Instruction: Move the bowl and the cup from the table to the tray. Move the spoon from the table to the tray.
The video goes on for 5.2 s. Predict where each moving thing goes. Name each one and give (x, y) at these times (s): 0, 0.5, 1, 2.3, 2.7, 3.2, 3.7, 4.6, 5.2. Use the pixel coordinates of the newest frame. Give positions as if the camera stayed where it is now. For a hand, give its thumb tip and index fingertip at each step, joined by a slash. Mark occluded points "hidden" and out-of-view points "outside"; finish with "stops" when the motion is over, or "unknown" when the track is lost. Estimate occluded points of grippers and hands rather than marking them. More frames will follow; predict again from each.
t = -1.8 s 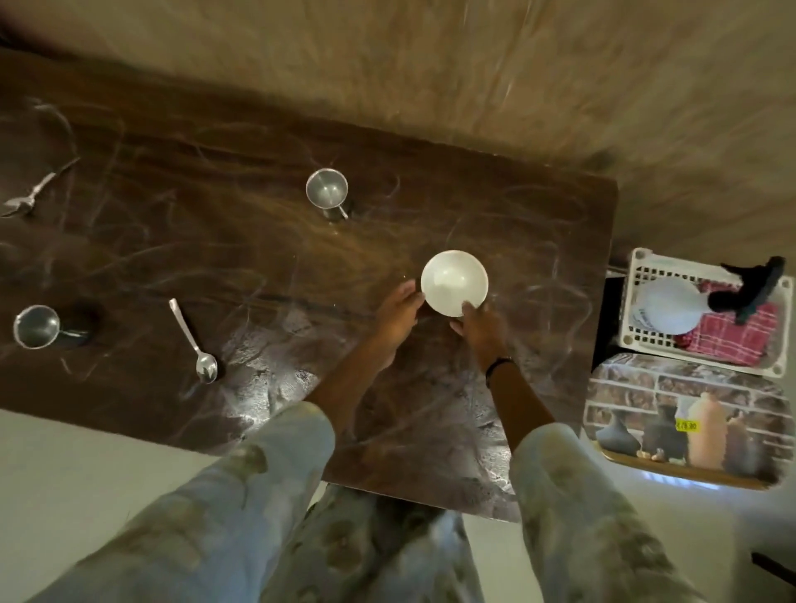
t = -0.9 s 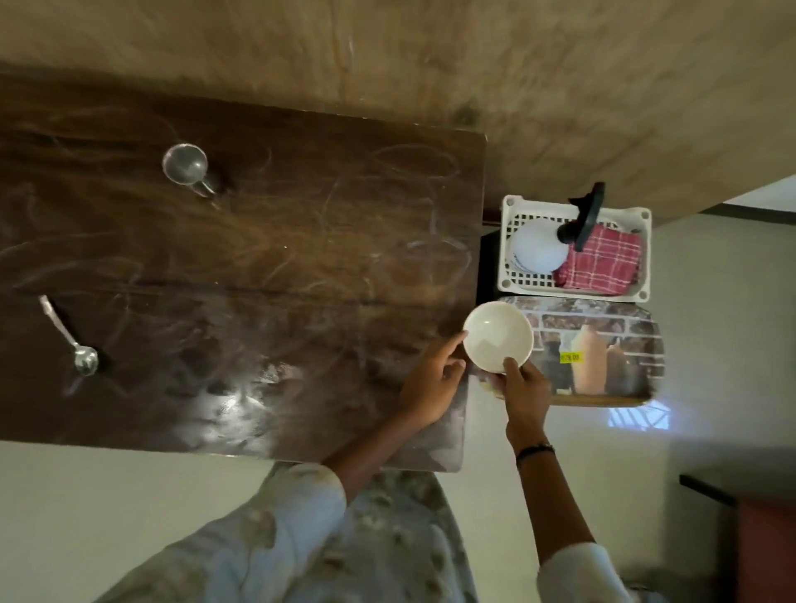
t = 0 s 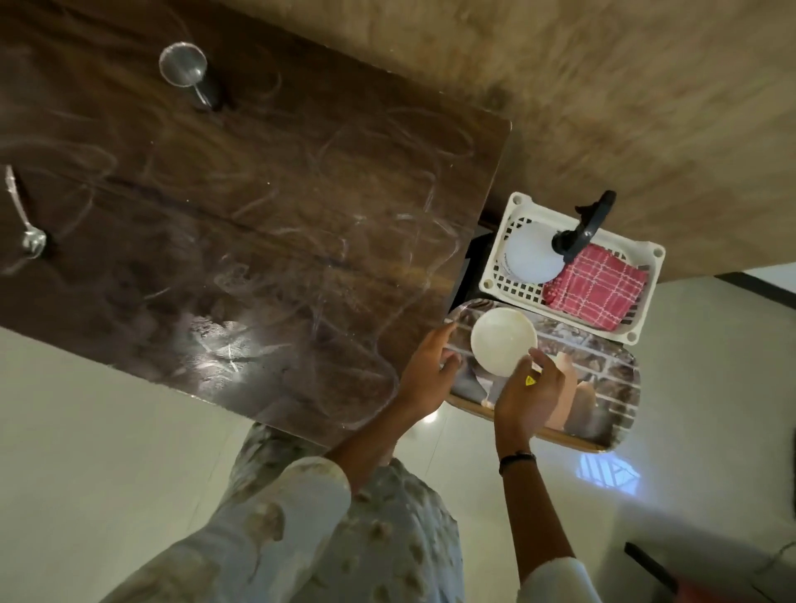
steel cup: (184, 67) (184, 67) (179, 63) (61, 100) (214, 173) (541, 338) (640, 395) (620, 374) (630, 387)
steel cup: outside outside outside outside (130, 205) (462, 349) (586, 379) (580, 359) (578, 367)
left hand: (462, 352)/(457, 322) (249, 234)/(252, 214) (67, 190)/(69, 172) outside (162, 241)/(171, 241) (466, 387)/(474, 396) (575, 409)/(573, 411) (564, 387)/(563, 398) (455, 359)/(459, 362)
right hand: (530, 359)/(532, 354) (290, 171)/(284, 167) (188, 95)/(205, 97) (80, 138)/(90, 141) (224, 214)/(227, 215) (525, 371)/(520, 369) (619, 420)/(614, 414) (605, 403)/(601, 402) (510, 355)/(512, 344)

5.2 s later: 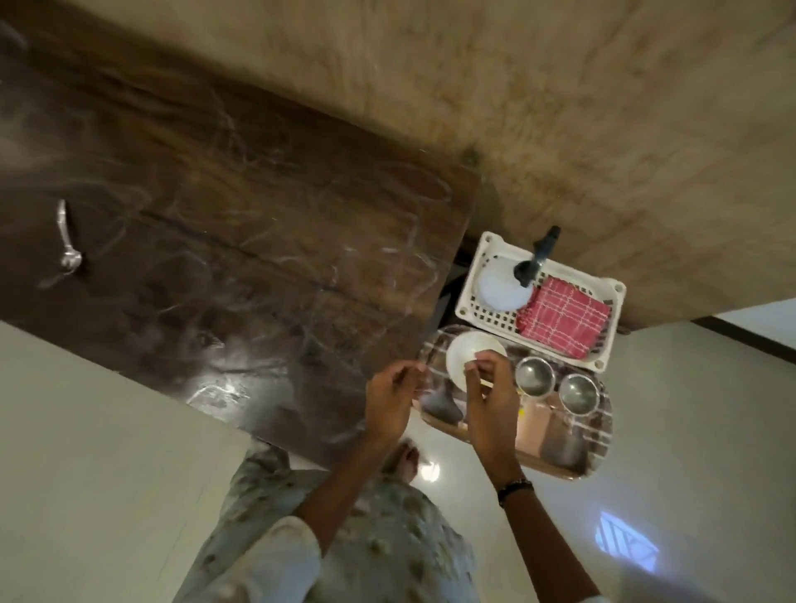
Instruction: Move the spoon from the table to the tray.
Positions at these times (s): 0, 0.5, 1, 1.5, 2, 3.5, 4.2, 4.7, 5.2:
steel spoon: (67, 239) (67, 239) (65, 234) (31, 211) (7, 175) (108, 196) (291, 291) (469, 428) (500, 422)
steel spoon: outside outside outside outside outside (111, 197) (293, 290) (469, 427) (500, 421)
left hand: (423, 368)/(428, 372) (126, 268)/(135, 265) (62, 251)/(46, 260) outside outside (34, 180)/(47, 173) (240, 263)/(251, 269) (426, 405)/(429, 397) (471, 412)/(470, 403)
right hand: (473, 365)/(476, 357) (180, 228)/(181, 216) (50, 216)/(46, 207) (4, 182)/(4, 178) outside (61, 181)/(64, 170) (278, 287)/(277, 276) (497, 460)/(485, 426) (523, 447)/(519, 421)

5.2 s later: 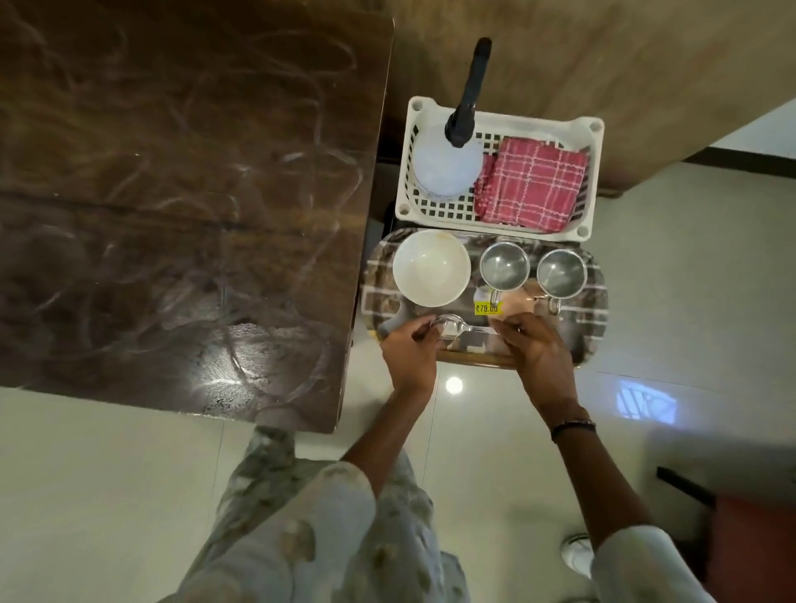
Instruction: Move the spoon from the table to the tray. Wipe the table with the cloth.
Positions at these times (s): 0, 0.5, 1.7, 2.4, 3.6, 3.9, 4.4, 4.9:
white spray bottle with black nozzle: (451, 150) (451, 150) (454, 143) (187, 383) (189, 511) (203, 485) (161, 495) (139, 465)
red checked cloth: (531, 184) (531, 184) (526, 184) (344, 327) (337, 462) (346, 457) (297, 381) (311, 386)
left hand: (438, 328)/(436, 317) (420, 325)/(417, 318) (470, 117)/(458, 72) (196, 343)/(210, 308) (232, 463)/(236, 464) (250, 439)/(238, 448) (193, 428)/(195, 430) (177, 394)/(180, 402)
right hand: (509, 350)/(499, 323) (521, 325)/(512, 315) (533, 184)/(529, 160) (342, 334)/(348, 309) (330, 476)/(346, 452) (337, 468)/(355, 445) (249, 429)/(302, 370) (271, 403)/(303, 356)

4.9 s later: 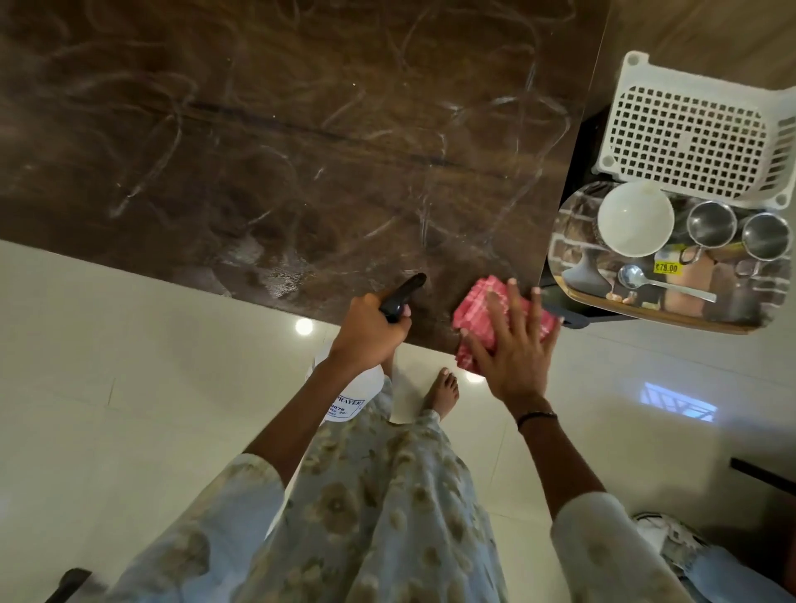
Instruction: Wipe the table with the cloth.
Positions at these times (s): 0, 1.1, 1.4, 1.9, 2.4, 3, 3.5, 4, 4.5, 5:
white spray bottle with black nozzle: (354, 373) (387, 305) (419, 291) (431, 282) (397, 279) (405, 269) (432, 243) (455, 209) (438, 205) (435, 194)
red checked cloth: (501, 322) (498, 295) (491, 285) (495, 293) (520, 238) (533, 212) (530, 217) (547, 191) (543, 107) (547, 110)
left hand: (407, 309)/(404, 318) (447, 257)/(445, 262) (485, 243)/(479, 251) (503, 247)/(498, 248) (457, 236)/(450, 243) (459, 212)/(450, 224) (496, 192)/(481, 203) (519, 168)/(516, 172) (492, 143)/(485, 149) (491, 129)/(481, 136)
right hand: (466, 332)/(492, 294) (467, 307)/(485, 268) (450, 288)/(466, 253) (469, 303)/(479, 274) (501, 260)/(505, 233) (514, 231)/(518, 203) (515, 237)/(514, 213) (521, 211)/(524, 183) (517, 125)/(520, 96) (522, 130)/(524, 101)

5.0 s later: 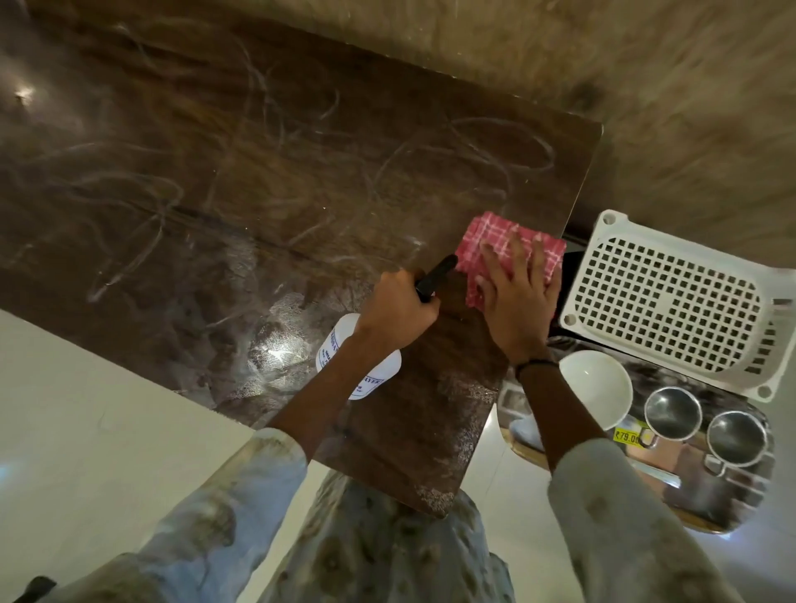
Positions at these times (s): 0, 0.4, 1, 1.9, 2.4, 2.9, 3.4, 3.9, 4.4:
white spray bottle with black nozzle: (367, 348) (383, 323) (410, 281) (388, 251) (406, 214) (420, 195) (361, 203) (334, 203) (323, 215)
red checked cloth: (510, 260) (496, 286) (514, 267) (537, 199) (527, 204) (528, 202) (505, 127) (509, 123) (507, 135)
left hand: (433, 291)/(425, 293) (449, 273)/(442, 277) (483, 239)/(480, 242) (456, 195)/(450, 192) (484, 167)/(477, 171) (501, 159)/(492, 155) (427, 149)/(419, 143) (397, 147)/(389, 143) (387, 163)/(381, 162)
right hand: (482, 276)/(489, 245) (477, 308)/(477, 281) (485, 283)/(491, 253) (513, 218)/(519, 193) (507, 223)/(509, 194) (508, 219)/(510, 192) (479, 145)/(480, 116) (484, 137)/(491, 103) (483, 150)/(491, 118)

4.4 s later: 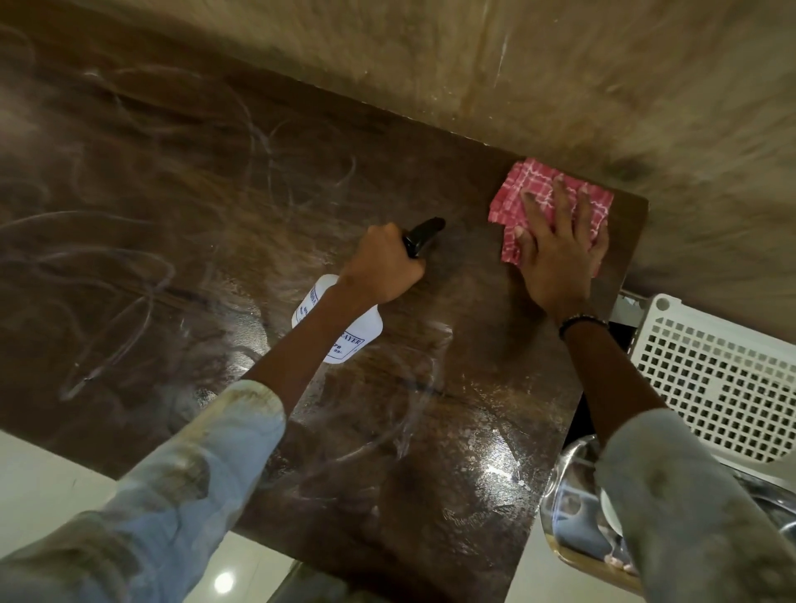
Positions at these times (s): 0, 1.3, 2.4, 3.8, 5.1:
white spray bottle with black nozzle: (347, 310) (295, 326) (299, 381) (278, 461) (231, 484)
red checked cloth: (549, 214) (472, 172) (481, 226) (465, 294) (419, 321)
left hand: (420, 253)/(411, 248) (360, 258)/(355, 259) (366, 326)/(364, 328) (362, 420)/(346, 426) (314, 431)/(304, 440)
right hand: (521, 229)/(529, 193) (447, 189)/(447, 154) (458, 243)/(455, 210) (445, 315)/(446, 280) (394, 342)/(390, 303)

